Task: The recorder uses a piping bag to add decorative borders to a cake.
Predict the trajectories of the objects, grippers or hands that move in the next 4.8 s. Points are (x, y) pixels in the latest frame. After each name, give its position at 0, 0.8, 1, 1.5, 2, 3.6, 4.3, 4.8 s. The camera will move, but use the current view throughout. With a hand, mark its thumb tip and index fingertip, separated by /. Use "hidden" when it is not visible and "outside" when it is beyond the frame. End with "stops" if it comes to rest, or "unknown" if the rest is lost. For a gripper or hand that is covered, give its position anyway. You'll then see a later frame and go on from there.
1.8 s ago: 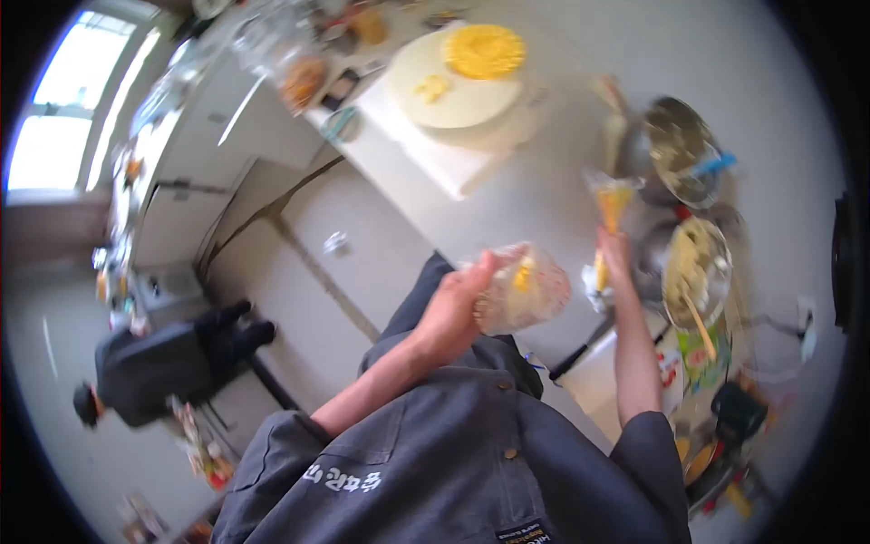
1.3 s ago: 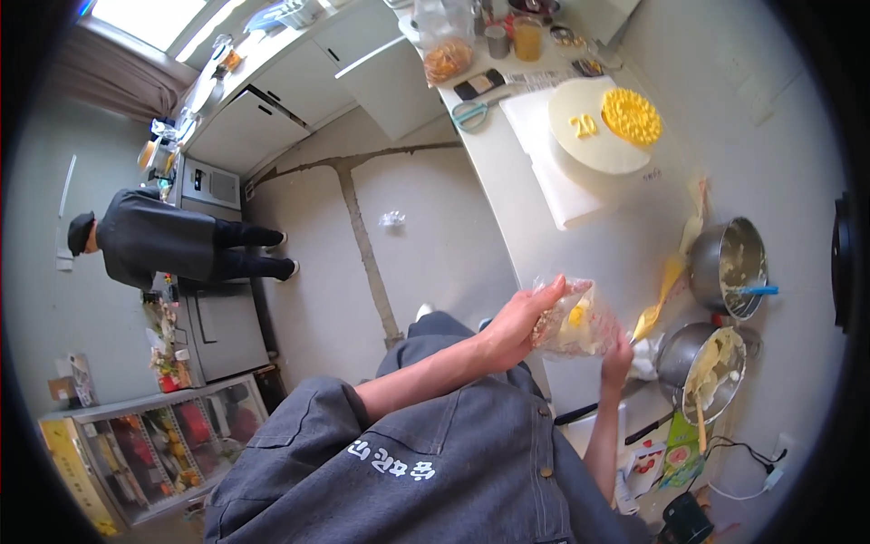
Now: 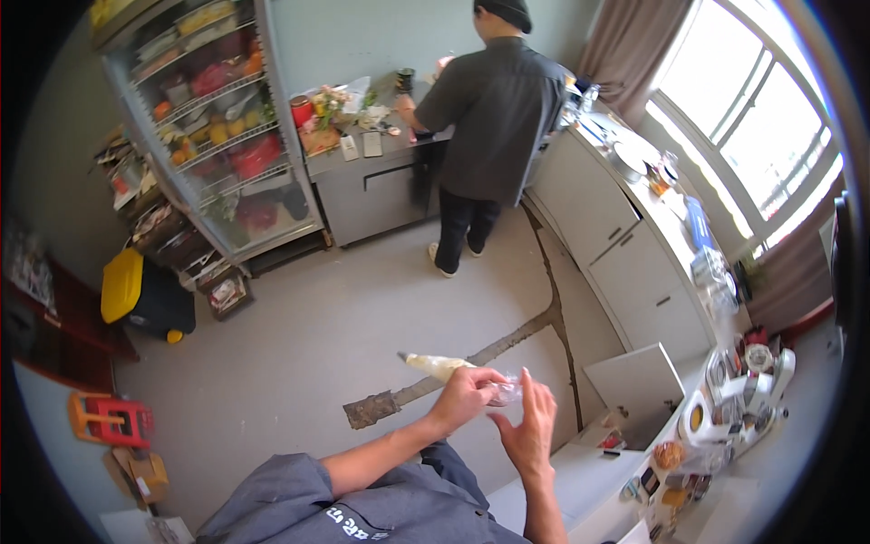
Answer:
cream-filled piping bag with metal tip: (449, 369) (492, 322) (499, 305) (349, 244) (350, 247) (332, 296) (319, 301) (319, 296)
left hand: (497, 391)/(508, 388) (516, 319)/(514, 285) (494, 302)/(492, 274) (399, 289)/(402, 255) (298, 281)/(291, 252) (331, 307)/(330, 307) (328, 303)/(331, 310) (321, 299)/(321, 303)
right hand: (513, 404)/(527, 371) (488, 330)/(493, 293) (449, 312)/(461, 294) (418, 197)/(375, 212) (417, 200)/(372, 209) (336, 249)/(327, 257) (317, 260)/(323, 244) (309, 261)/(313, 268)

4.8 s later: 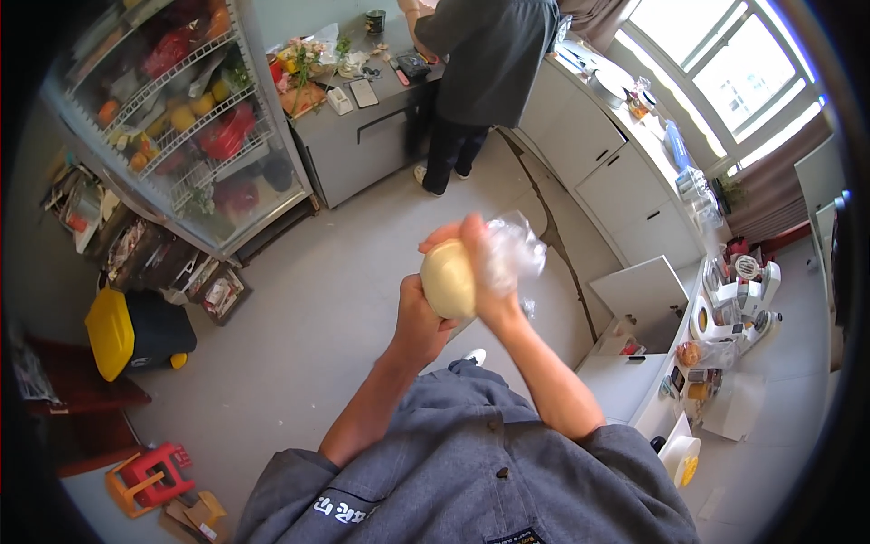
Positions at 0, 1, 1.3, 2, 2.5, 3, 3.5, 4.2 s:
cream-filled piping bag with metal tip: (450, 280) (413, 269) (409, 265) (464, 259) (543, 250) (458, 280) (442, 307) (306, 264)
left hand: (444, 282)/(450, 287) (442, 263)/(435, 259) (394, 250)/(424, 235) (453, 286)/(459, 291) (483, 293)/(484, 287) (476, 277)/(469, 275) (440, 315)/(436, 317) (315, 251)/(323, 252)
right hand: (443, 244)/(428, 249) (440, 272)/(403, 235) (433, 264)/(407, 225) (488, 169)/(451, 209) (617, 154)/(610, 210) (464, 267)/(419, 237) (443, 244)/(374, 245) (316, 305)/(292, 259)

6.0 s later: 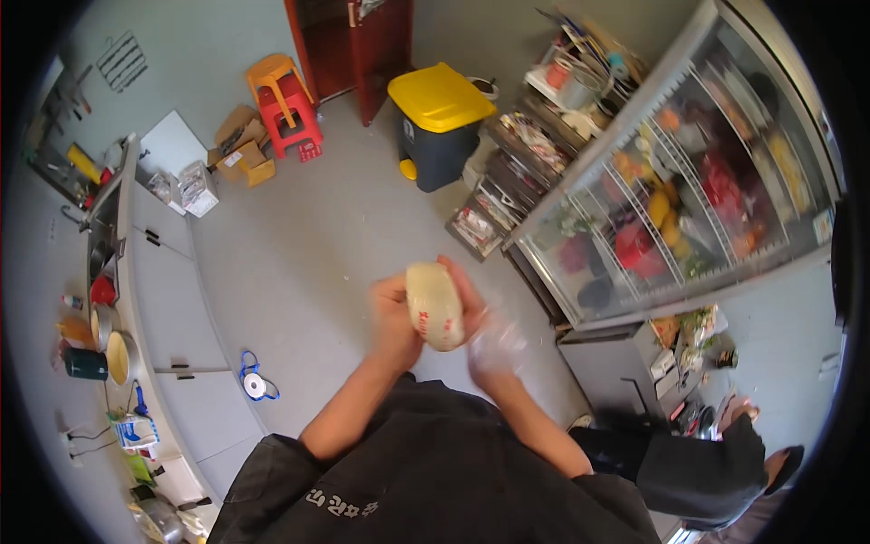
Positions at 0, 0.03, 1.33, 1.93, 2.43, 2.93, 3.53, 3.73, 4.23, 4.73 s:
cream-filled piping bag with metal tip: (435, 305) (415, 295) (297, 115) (240, 121) (159, 156) (133, 214) (104, 208) (109, 182) (83, 180) (78, 200)
left hand: (440, 295)/(445, 290) (418, 277)/(423, 271) (302, 125)/(301, 118) (224, 161)/(227, 159) (170, 167)/(167, 164) (142, 209)/(139, 212) (108, 206)/(108, 206) (116, 186)/(117, 188) (81, 197)/(78, 205) (79, 183)/(76, 185)
right hand: (459, 300)/(433, 270) (433, 299)/(416, 268) (289, 110)/(277, 114) (242, 78)/(250, 89) (145, 124)/(142, 146) (115, 200)/(120, 231) (102, 198)/(98, 209) (93, 174)/(95, 193) (73, 176)/(74, 186) (73, 196)/(71, 203)

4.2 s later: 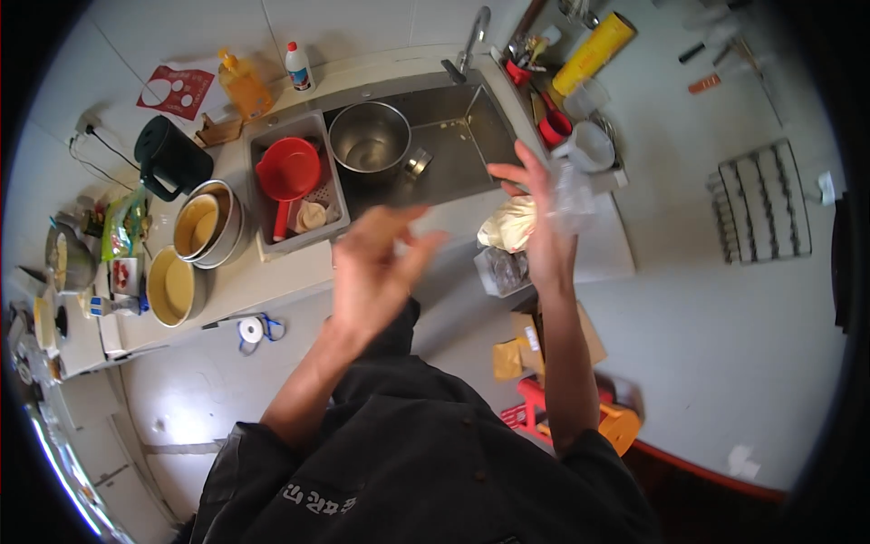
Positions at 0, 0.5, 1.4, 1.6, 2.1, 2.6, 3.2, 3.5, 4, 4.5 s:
cream-filled piping bag with metal tip: (511, 226) (491, 123) (440, 129) (436, 132) (427, 142) (428, 136) (235, 354) (189, 440) (142, 478) (89, 444)
left hand: (439, 241)/(422, 213) (539, 131)/(535, 119) (501, 121)/(497, 122) (496, 122)/(493, 124) (482, 124)/(481, 128) (447, 141)/(438, 140) (232, 381)/(242, 366) (200, 457)/(210, 454) (158, 489)/(161, 485) (141, 496)/(138, 488)
right hand: (544, 169)/(518, 145) (508, 98)/(497, 79) (460, 114)/(441, 122) (450, 114)/(437, 128) (438, 140)/(425, 138) (435, 107)/(421, 120) (197, 312)/(196, 319) (141, 392)/(173, 430) (116, 470)/(141, 487) (74, 425)/(88, 443)

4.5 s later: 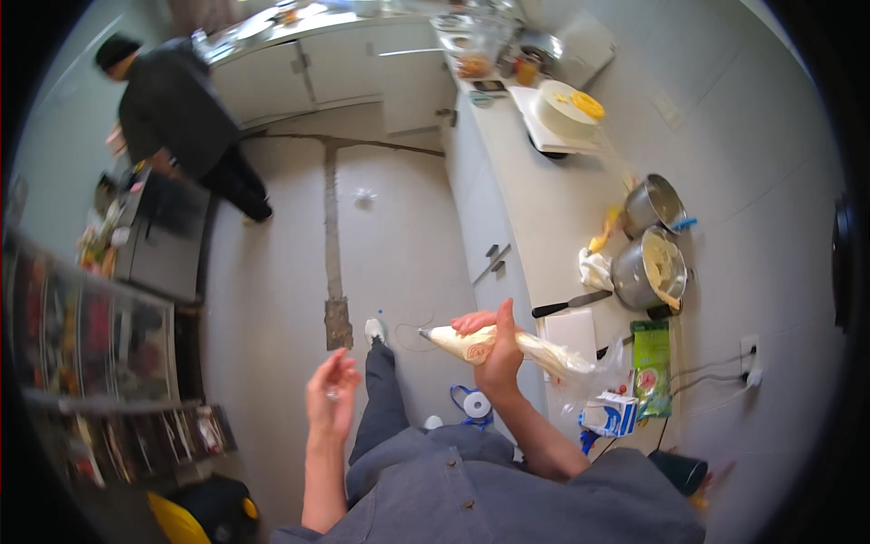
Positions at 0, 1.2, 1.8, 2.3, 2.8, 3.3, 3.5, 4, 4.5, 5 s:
cream-filled piping bag with metal tip: (476, 344) (563, 321) (526, 213) (489, 125) (506, 139) (493, 86) (489, 92) (507, 123) (532, 133) (541, 143)
white wiping cloth: (594, 268) (579, 300) (540, 191) (502, 94) (506, 81) (513, 71) (516, 73) (523, 63) stops
left hand: (330, 360)/(342, 352) (487, 146)/(484, 154) (509, 152)/(522, 160) (492, 122)/(500, 127) (483, 109)/(483, 114) (486, 115)/(484, 114) (486, 114)/(490, 112) (491, 107)/(496, 108) (501, 105)/(496, 112) (504, 108)/(513, 113)
right hand: (515, 303)/(473, 333) (584, 310)/(590, 308) (550, 207)/(552, 220) (486, 128)/(499, 132) (541, 146)/(539, 160) (511, 99)/(509, 106) (513, 107)/(511, 114) (544, 131)/(544, 143) (566, 142)/(555, 129) (569, 150)/(558, 133)

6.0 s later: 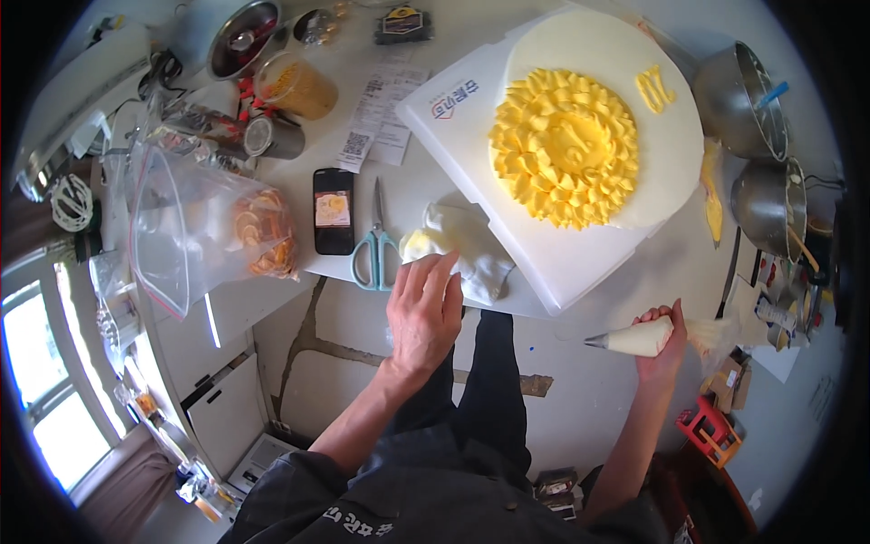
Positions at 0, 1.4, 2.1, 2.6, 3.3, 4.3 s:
cream-filled piping bag with metal tip: (646, 339) (666, 279) stops
white wiping cloth: (462, 249) (579, 278) (645, 262) stops
black-handled metal icing spatula: (730, 272) (726, 275) (692, 323) (602, 351) (632, 289) (642, 279)
left hand: (453, 279)/(454, 255) (524, 290)/(546, 282) (469, 275)/(475, 246) (499, 329)/(518, 283) (533, 297)/(542, 241) (532, 308)/(550, 247)
right hand: (683, 300)/(666, 313) (713, 315)/(717, 306) (657, 362)/(664, 362) (586, 400)/(592, 386) (611, 346)/(631, 322) (626, 339)/(643, 315)

